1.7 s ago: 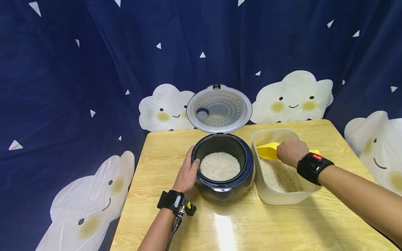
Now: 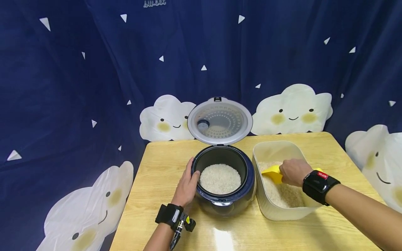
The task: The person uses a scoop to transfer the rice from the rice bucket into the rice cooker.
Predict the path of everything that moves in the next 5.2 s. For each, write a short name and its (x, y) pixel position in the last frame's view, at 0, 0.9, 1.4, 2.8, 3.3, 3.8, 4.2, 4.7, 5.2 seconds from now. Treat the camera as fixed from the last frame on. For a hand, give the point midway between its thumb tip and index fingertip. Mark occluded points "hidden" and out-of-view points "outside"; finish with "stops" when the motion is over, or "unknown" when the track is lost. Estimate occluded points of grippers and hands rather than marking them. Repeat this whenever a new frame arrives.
yellow plastic scoop: (276, 173) (279, 179) (282, 183) (286, 192) (286, 193) (287, 193) (288, 194) (291, 192) (294, 191)
right hand: (286, 178) (291, 184) (294, 187) (297, 196) (295, 198) (296, 198) (297, 199) (300, 197) (304, 199)

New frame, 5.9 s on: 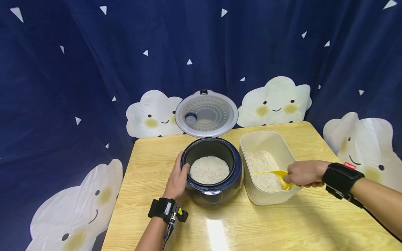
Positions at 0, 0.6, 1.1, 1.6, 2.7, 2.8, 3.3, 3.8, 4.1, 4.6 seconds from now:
yellow plastic scoop: (282, 178) (283, 178) (282, 173) (282, 171) (283, 167) (281, 166) (265, 159) (243, 156) (235, 153) (229, 154)
right hand: (294, 184) (295, 184) (295, 181) (297, 179) (298, 177) (297, 176) (280, 169) (257, 164) (249, 160) (242, 158)

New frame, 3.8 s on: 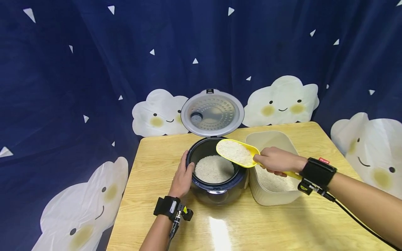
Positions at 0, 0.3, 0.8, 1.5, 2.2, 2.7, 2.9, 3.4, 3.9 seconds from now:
yellow plastic scoop: (249, 156) (240, 153) (234, 154) (231, 158) (230, 157) (230, 153) (230, 149) (231, 144) (230, 145)
right hand: (263, 164) (255, 160) (248, 158) (244, 162) (242, 161) (244, 159) (246, 157) (246, 150) (245, 148)

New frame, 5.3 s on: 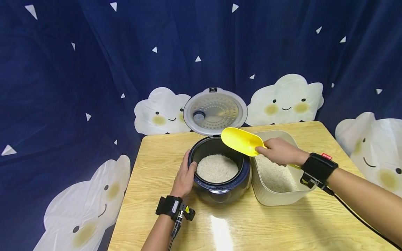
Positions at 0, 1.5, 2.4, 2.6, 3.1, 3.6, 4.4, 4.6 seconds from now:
yellow plastic scoop: (251, 144) (276, 152) (268, 154) (271, 156) (279, 165) (284, 173) (285, 178) (284, 180)
right hand: (262, 154) (287, 157) (281, 156) (285, 158) (293, 164) (295, 172) (295, 179) (295, 181)

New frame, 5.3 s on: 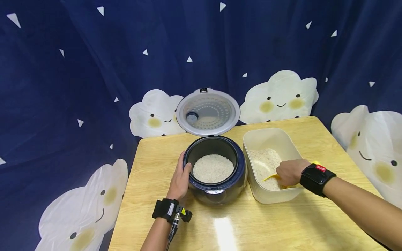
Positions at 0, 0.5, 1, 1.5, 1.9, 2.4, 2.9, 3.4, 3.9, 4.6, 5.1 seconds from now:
yellow plastic scoop: (277, 178) (277, 178) (277, 177) (277, 177) (277, 177) (277, 177) (277, 177) (277, 178) (278, 177) (280, 175) (285, 175)

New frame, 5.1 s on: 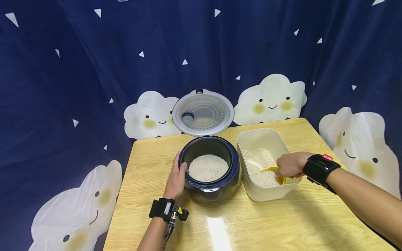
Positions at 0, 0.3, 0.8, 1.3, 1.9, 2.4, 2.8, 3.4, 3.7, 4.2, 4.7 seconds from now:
yellow plastic scoop: (277, 172) (278, 171) (281, 172) (286, 168) (288, 164) (283, 159) (269, 156) (243, 156) (232, 154) (222, 155) (219, 155)
right hand: (283, 177) (284, 177) (292, 175) (296, 172) (301, 169) (294, 165) (282, 163) (255, 163) (244, 162) (232, 163) (229, 161)

